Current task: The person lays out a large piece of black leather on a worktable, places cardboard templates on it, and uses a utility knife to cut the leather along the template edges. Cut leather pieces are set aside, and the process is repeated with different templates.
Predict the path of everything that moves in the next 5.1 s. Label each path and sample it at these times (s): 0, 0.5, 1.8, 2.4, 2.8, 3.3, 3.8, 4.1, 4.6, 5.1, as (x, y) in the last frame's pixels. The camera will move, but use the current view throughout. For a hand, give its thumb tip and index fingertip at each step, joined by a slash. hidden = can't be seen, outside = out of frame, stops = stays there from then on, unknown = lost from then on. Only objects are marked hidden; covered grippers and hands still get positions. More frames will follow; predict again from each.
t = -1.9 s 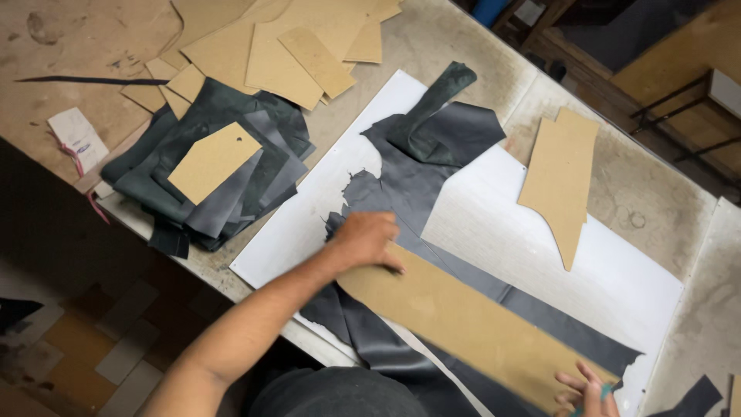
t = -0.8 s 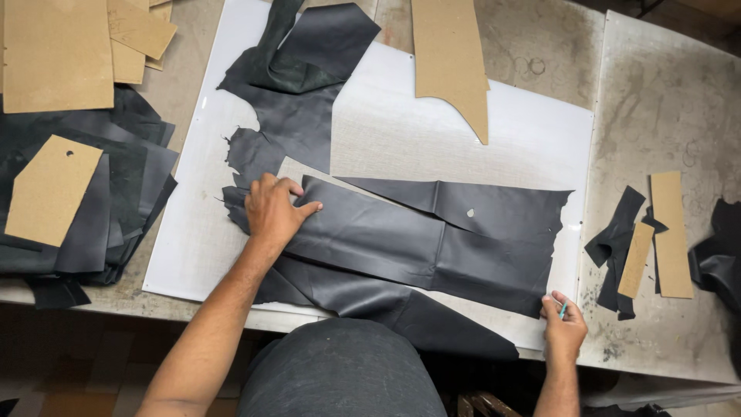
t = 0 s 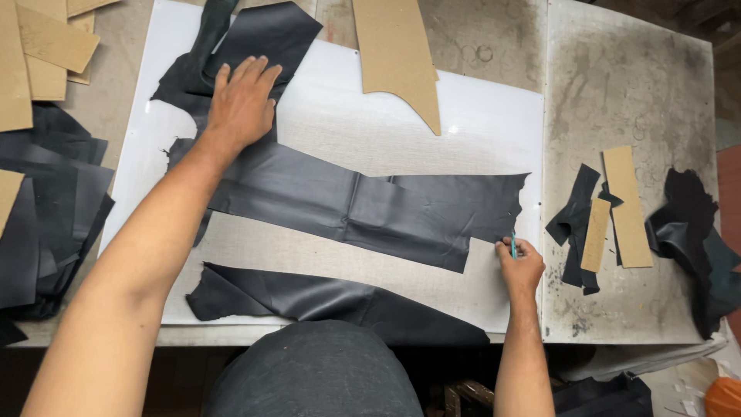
small cardboard template with a hole: (7, 197) (7, 197) (7, 197) (7, 197) (7, 197) (7, 197) (7, 197) (7, 197) outside outside
long black leather panel: (345, 208) (345, 208) (354, 214) (359, 215) (368, 216) (397, 223) (313, 208) (290, 222) outside outside
black leather panel with green suede back: (255, 46) (312, 104) (344, 214) (357, 213) (374, 213) (400, 224) (273, 241) (228, 264) outside hidden
large ragged black leather offcut: (342, 303) (342, 303) (342, 303) (342, 303) (342, 303) (342, 303) (342, 303) (342, 303) (342, 303) (271, 286)
left hand: (267, 103)/(271, 67) (282, 104)/(278, 91) (175, 208)/(200, 193) (211, 162)/(196, 161) (253, 151)/(236, 154) (352, 214)/(332, 205) (291, 214)/(298, 174) (228, 265)/(224, 226) outside outside
right hand: (497, 243)/(506, 237) (417, 273)/(440, 244) (437, 261)/(429, 247) (429, 271)/(430, 254) (413, 275)/(430, 248) (402, 268)/(416, 259) (387, 242)/(407, 217) (303, 226)/(297, 209) outside (262, 272)/(252, 258)

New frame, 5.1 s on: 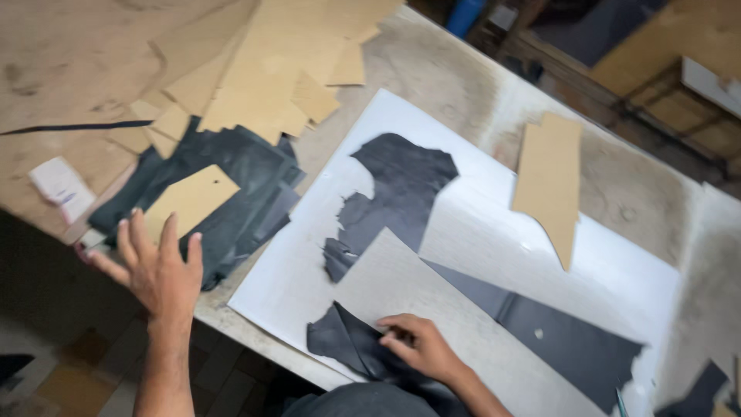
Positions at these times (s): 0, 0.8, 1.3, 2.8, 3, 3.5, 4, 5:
small cardboard template with a hole: (191, 203) hidden hidden (154, 168) stops
large ragged black leather offcut: (376, 353) (439, 414) (453, 250) (439, 325) (436, 322) (435, 331) stops
left hand: (205, 235)/(183, 220) outside (467, 264)/(465, 241) (354, 303)/(346, 291) (345, 307)/(339, 295) (477, 369)/(473, 320) (489, 385)/(482, 321) (497, 398)/(488, 325)
right hand: (389, 341)/(382, 324) outside outside/(559, 398) outside outside outside outside outside

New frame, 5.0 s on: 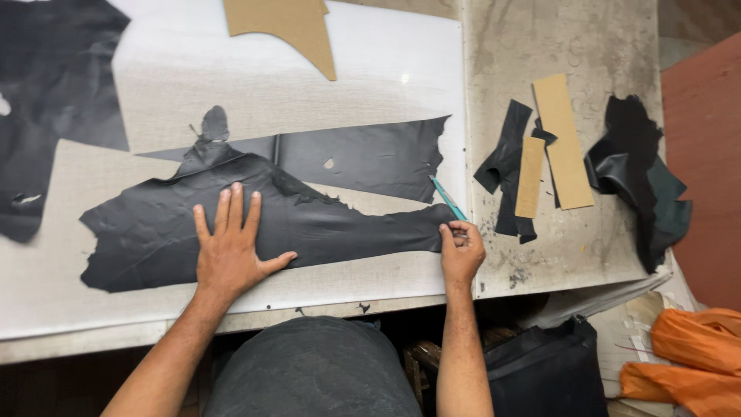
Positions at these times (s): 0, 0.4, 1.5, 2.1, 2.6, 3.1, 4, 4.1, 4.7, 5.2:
teal utility knife: (449, 200) (451, 200) (424, 238) (426, 230) (445, 233) (453, 246) (320, 266) (311, 271) (325, 285) (322, 289)
wide cardboard template with handwriting: hidden hidden outside outside outside outside (194, 241) (177, 243) (144, 254) (194, 253)
large ragged black leather offcut: (249, 220) (266, 217) (265, 208) stops
left hand: (295, 255)/(255, 192) (361, 318)/(369, 249) outside outside outside outside (86, 302)/(80, 285) (64, 310)/(27, 284) (179, 328)/(166, 266) (93, 305)/(91, 289)
right hand: (444, 225)/(454, 222) (454, 209)/(457, 196) (412, 232)/(419, 220) (411, 226)/(416, 214) (413, 226)/(428, 217) (427, 244)/(430, 235) (280, 270)/(297, 247) (270, 272)/(285, 253) (302, 266)/(304, 249) (283, 285)/(289, 268)

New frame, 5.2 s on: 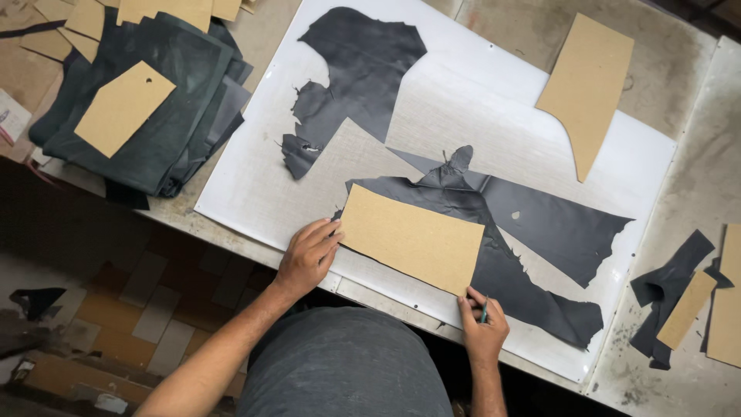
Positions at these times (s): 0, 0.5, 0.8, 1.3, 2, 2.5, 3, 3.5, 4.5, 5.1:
teal utility knife: (484, 313) (492, 306) (488, 309) (511, 217) (509, 216) (520, 220) (586, 186) (481, 303) (488, 307) hidden
wide cardboard template with handwriting: (411, 239) (416, 236) (410, 235) (405, 235) (405, 235) (405, 235) (405, 235) (403, 234) (412, 237) (389, 244)
tapered black leather strip with a hole: (541, 225) (541, 225) (541, 225) (541, 225) (541, 225) (554, 221) (544, 189) (539, 216) stops
left hand: (338, 244)/(342, 232) (337, 244)/(341, 239) (338, 246)/(347, 235) (462, 274)/(471, 243) (464, 275)/(475, 243) (466, 274)/(475, 241) (413, 269)/(420, 250) (337, 250)/(342, 240) (339, 246)/(345, 242) (398, 271)/(388, 238)
right hand: (459, 295)/(469, 284) (468, 292)/(475, 282) (471, 294)/(474, 283) (486, 219)/(502, 217) (487, 214)/(495, 218) (507, 220)/(523, 208) (556, 187)/(571, 183) (460, 292)/(468, 281) (470, 297)/(476, 289) (341, 231)/(327, 223)

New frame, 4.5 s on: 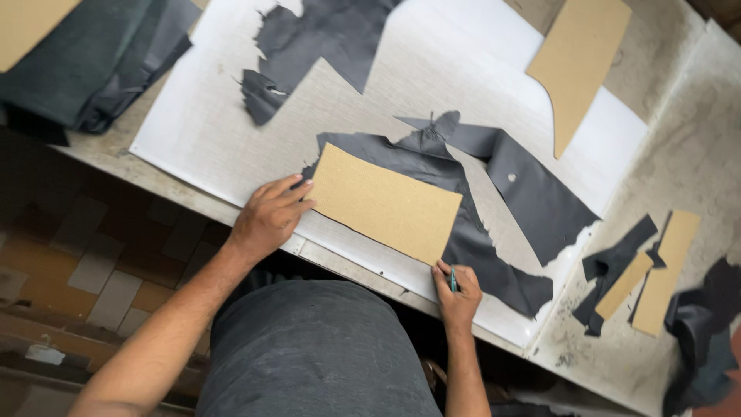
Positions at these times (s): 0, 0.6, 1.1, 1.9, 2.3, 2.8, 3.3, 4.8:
teal utility knife: (453, 280) hidden hidden hidden (441, 220) (437, 265) (434, 308) (429, 240)
wide cardboard template with handwriting: (384, 203) (360, 210) (360, 210) (360, 210) (360, 210) (360, 210) (350, 174) (350, 67)
short rectangular black leather panel: hidden hidden hidden hidden hidden hidden (380, 226) (327, 238)
left hand: (304, 207)/(311, 203) (366, 239)/(358, 201) (366, 246)/(358, 200) (367, 241)/(362, 198) (361, 250)/(370, 199) (366, 258)/(386, 198) (339, 194)/(358, 179) (380, 241)/(385, 223)
right hand: (437, 269)/(443, 261) (309, 191)/(292, 180) (318, 135)/(300, 131) (472, 209)/(465, 197) (437, 222)/(446, 212) (417, 282)/(420, 279) (422, 297)/(430, 287) (426, 240)/(431, 243)

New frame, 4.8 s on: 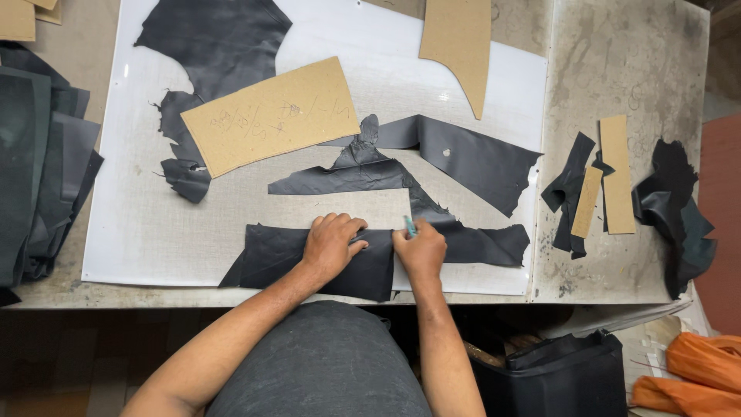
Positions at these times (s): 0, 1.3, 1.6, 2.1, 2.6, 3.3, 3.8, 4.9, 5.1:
teal utility knife: (410, 227) (446, 286) (393, 283) (414, 185) (393, 269) (506, 287) (614, 247) (494, 279) (480, 269)
wide cardboard template with handwriting: (271, 117) (271, 117) (271, 117) (271, 117) (290, 86) (437, 64) stops
short narrow cardboard template: (586, 202) (586, 202) (586, 202) (586, 202) (586, 202) (586, 202) (603, 207) (447, 255) (441, 258)
short rectangular black leather panel: (318, 262) (319, 260) (320, 260) (328, 156) (299, 121) (409, 48) stops
small jagged black leather offcut: (475, 241) (475, 241) (475, 241) (475, 241) (475, 241) (475, 241) (469, 245) (432, 235) (432, 235)
left hand: (366, 246)/(365, 228) (378, 244)/(385, 237) (334, 292)/(346, 262) (246, 171)/(249, 166) (258, 153)/(214, 110) (373, 146)/(352, 148) (423, 233)/(415, 226) (423, 270)/(430, 254) (423, 278)/(431, 259)
right hand: (407, 228)/(413, 229) (429, 292)/(426, 284) (382, 276)/(387, 285) (427, 146)/(408, 146) (370, 268)/(366, 262) (498, 283)/(490, 274) (599, 233)/(607, 239) (480, 272)/(479, 262) (484, 270)/(477, 258)

